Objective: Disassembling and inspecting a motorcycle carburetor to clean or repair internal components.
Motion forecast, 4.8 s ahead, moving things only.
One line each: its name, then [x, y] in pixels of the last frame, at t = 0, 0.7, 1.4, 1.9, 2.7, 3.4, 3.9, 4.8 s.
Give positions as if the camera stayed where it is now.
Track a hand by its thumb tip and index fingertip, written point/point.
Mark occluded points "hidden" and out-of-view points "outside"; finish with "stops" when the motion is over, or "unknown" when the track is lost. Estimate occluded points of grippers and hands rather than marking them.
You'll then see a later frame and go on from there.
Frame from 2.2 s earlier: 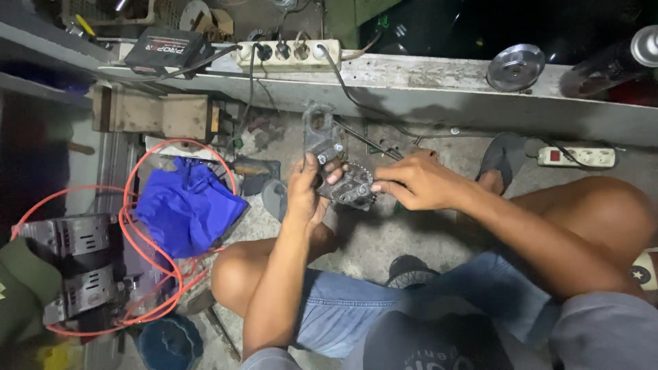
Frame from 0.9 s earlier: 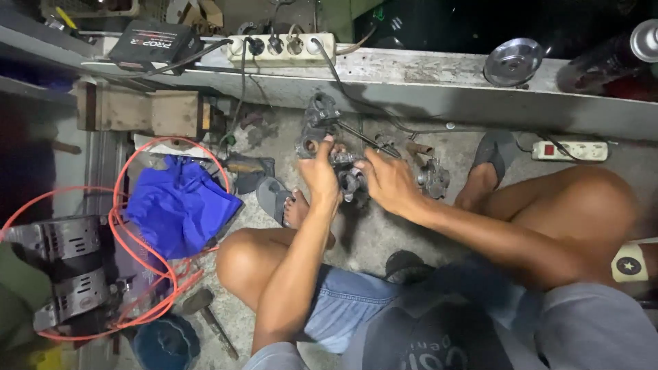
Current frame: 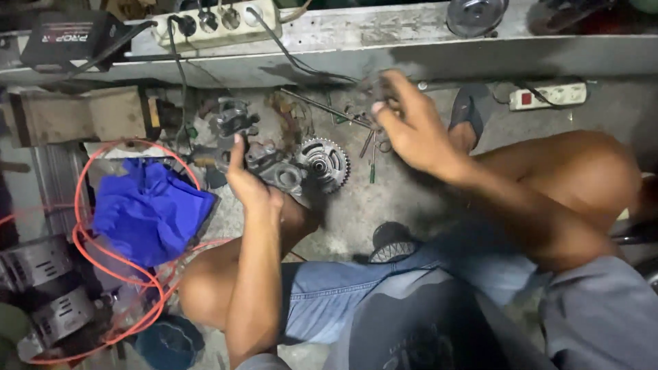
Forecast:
grey cast metal triple-clamp bracket: [253, 154] [267, 134] [303, 117] [311, 110] [310, 136] [304, 128] [297, 143] [303, 170]
silver open-end wrench: [376, 95] [325, 146] [384, 115] [350, 150] [334, 178] [529, 202] [399, 169] [365, 166]
left hand: [236, 131]/[249, 134] [246, 150]/[274, 144] [232, 108]/[279, 85] [218, 85]/[317, 78] [213, 100]/[298, 106] [210, 90]/[271, 96] [197, 102]/[271, 108] [204, 116]/[275, 116]
right hand: [367, 110]/[369, 79] [334, 159]/[329, 147] [387, 120]/[377, 106] [375, 161]/[359, 150] [352, 190]/[337, 181] [474, 235]/[444, 194] [396, 191]/[399, 170] [377, 193]/[371, 185]

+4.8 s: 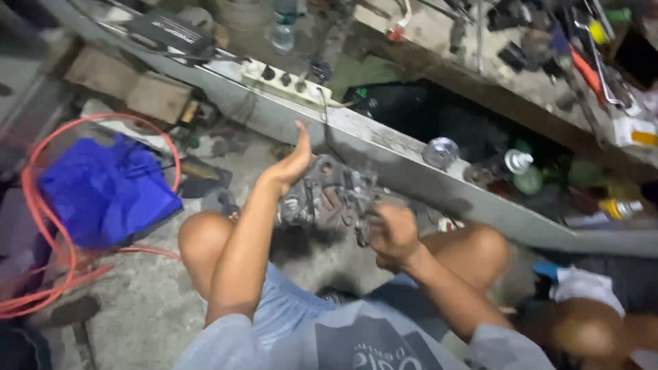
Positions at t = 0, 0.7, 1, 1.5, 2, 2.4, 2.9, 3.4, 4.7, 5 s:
grey cast metal triple-clamp bracket: [324, 187] [330, 169] [319, 153] [325, 142] [311, 136] [325, 145] [310, 127] [319, 139] [310, 147] [312, 145]
silver open-end wrench: [370, 200] [384, 163] [366, 176] [360, 190] [343, 206] [393, 223] [389, 210] [388, 208] [389, 204] [391, 203]
left hand: [293, 115]/[313, 146] [304, 136]/[319, 148] [306, 135]/[302, 136] [312, 162]/[321, 138] [291, 178]/[306, 139] [307, 189]/[324, 146] [291, 176]/[306, 132] [302, 182]/[313, 138] [315, 188]/[283, 150] [313, 187]/[285, 150]
right hand: [370, 223]/[369, 215] [388, 158]/[384, 183] [381, 170]/[386, 189] [381, 201]/[384, 211] [369, 226]/[374, 227] [391, 230]/[396, 229] [396, 236]/[400, 241] [395, 227]/[391, 213] [374, 225]/[379, 227] [372, 219]/[371, 214]

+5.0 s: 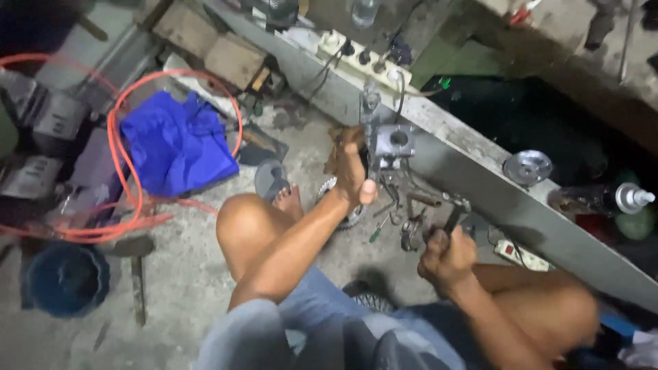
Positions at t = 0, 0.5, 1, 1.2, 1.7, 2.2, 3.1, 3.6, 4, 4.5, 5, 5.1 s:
grey cast metal triple-clamp bracket: [378, 142] [370, 142] [362, 125] [368, 150] [392, 190] [430, 175] [406, 144] [399, 126] [391, 137] [379, 137] [375, 159] [361, 158]
silver open-end wrench: [452, 219] [419, 203] [449, 205] [446, 151] [417, 189] [434, 185] [476, 156] [441, 151] [429, 176] [422, 181] [405, 197] [393, 202]
left hand: [369, 186]/[349, 143] [362, 182]/[348, 129] [346, 156]/[342, 123] [353, 119]/[368, 123] [385, 163]/[402, 170] [427, 174]/[426, 163] [395, 134]/[400, 128] [380, 118]/[384, 117] [378, 123]/[369, 112] [368, 135]/[356, 122] [352, 140]/[352, 144] [341, 134]/[345, 141]
right hand: [426, 231]/[427, 226] [415, 221]/[420, 229] [445, 214]/[444, 229] [454, 170]/[451, 159] [421, 192]/[425, 179] [436, 185]/[436, 174] [478, 164]/[479, 148] [448, 167]/[449, 157] [440, 185]/[439, 181] [435, 198]/[435, 195] [421, 210]/[424, 213] [407, 221]/[412, 220]

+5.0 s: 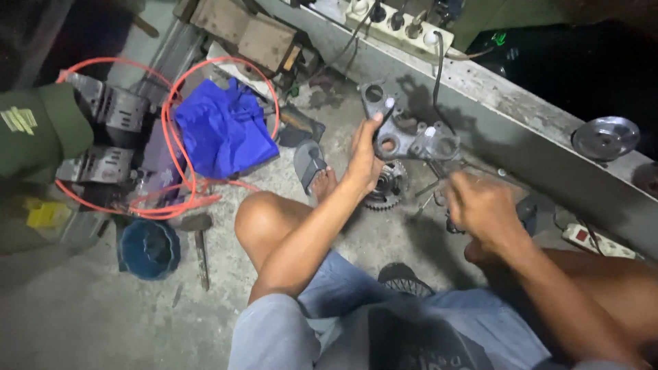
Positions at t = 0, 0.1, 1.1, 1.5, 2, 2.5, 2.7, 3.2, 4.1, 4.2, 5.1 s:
grey cast metal triple-clamp bracket: [406, 134] [391, 133] [381, 145] [389, 146] [400, 166] [432, 160] [435, 166] [437, 159] [414, 176] [413, 185] [427, 192]
silver open-end wrench: [440, 175] [427, 180] [429, 154] [446, 160] [498, 155] [471, 165] [475, 166] [463, 165] [479, 189] [461, 211] [495, 165]
left hand: [381, 114]/[383, 119] [367, 108]/[374, 115] [348, 131]/[382, 127] [337, 130]/[390, 133] [344, 142]/[404, 154] [431, 185]/[432, 138] [439, 177]/[427, 136] [444, 169]/[435, 134] [416, 200]/[438, 170] [407, 207]/[430, 184] [451, 168]/[435, 171]
right hand: [458, 189]/[462, 193] [442, 201]/[448, 200] [444, 167]/[441, 160] [457, 174]/[456, 168] [512, 169]/[517, 159] [485, 177]/[478, 166] [485, 178]/[481, 166] [478, 181]/[474, 169] [486, 193]/[478, 194] [473, 208]/[471, 211] [496, 168]/[515, 160]

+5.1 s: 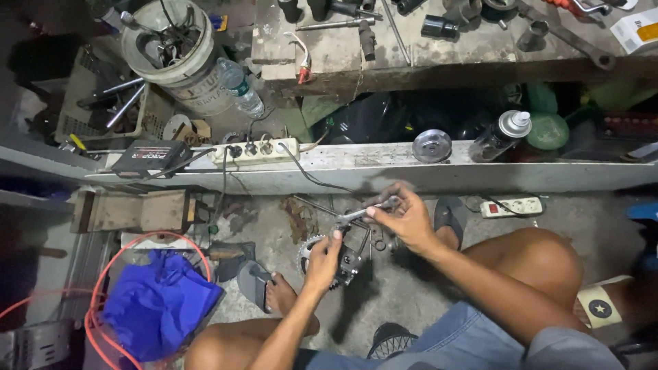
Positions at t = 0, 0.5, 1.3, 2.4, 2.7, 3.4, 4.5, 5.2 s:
grey cast metal triple-clamp bracket: [341, 257] [335, 258] [342, 266] [343, 253] [337, 257] [344, 255] [331, 247] [332, 221]
silver open-end wrench: [365, 212] [355, 223] [370, 217] [353, 232] [362, 255] [356, 238] [350, 211] [338, 203]
left hand: [341, 230]/[341, 235] [329, 227]/[336, 235] [355, 250]/[337, 247] [341, 234]/[342, 247] [356, 266]/[330, 258] [339, 237]/[343, 250] [319, 214]/[323, 237] [320, 201]/[334, 207]
right hand: [366, 213]/[376, 200] [363, 224]/[378, 218] [372, 204]/[373, 204] [351, 240]/[342, 229] [371, 260]/[363, 260] [351, 245]/[349, 238] [351, 222]/[355, 202] [331, 215]/[330, 192]

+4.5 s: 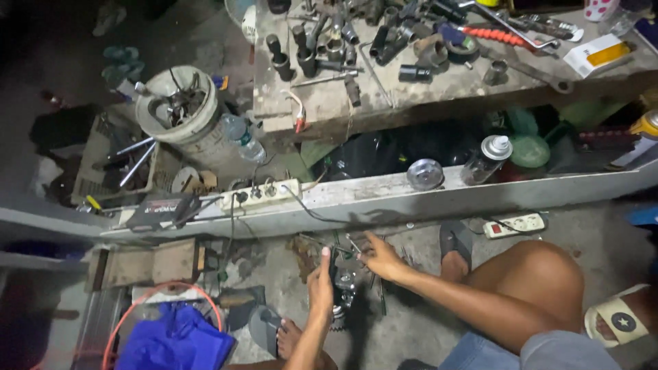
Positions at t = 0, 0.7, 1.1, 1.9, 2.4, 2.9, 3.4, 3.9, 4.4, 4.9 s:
grey cast metal triple-clamp bracket: [339, 283] [338, 256] [341, 269] [329, 274] [330, 259] [360, 233] [399, 161] [434, 105] [420, 133] [331, 205]
silver open-end wrench: [355, 245] [342, 238] [335, 238] [345, 248] [350, 243] [377, 218] [466, 153] [470, 68] [428, 120] [373, 186]
left hand: [325, 251]/[331, 273] [325, 238]/[339, 242] [327, 247]/[341, 261] [310, 263]/[317, 266] [333, 252]/[337, 243] [365, 229]/[362, 218] [407, 172]/[404, 162] [445, 116]/[442, 110] [431, 142]/[431, 132] [333, 211]/[328, 211]
right hand: [358, 256]/[359, 235] [337, 250]/[333, 228] [341, 247]/[329, 233] [347, 256]/[341, 247] [351, 251]/[347, 235] [380, 225]/[377, 215] [457, 145]/[462, 141] [467, 71]/[476, 59] [475, 67]/[476, 56] [363, 190]/[361, 175]

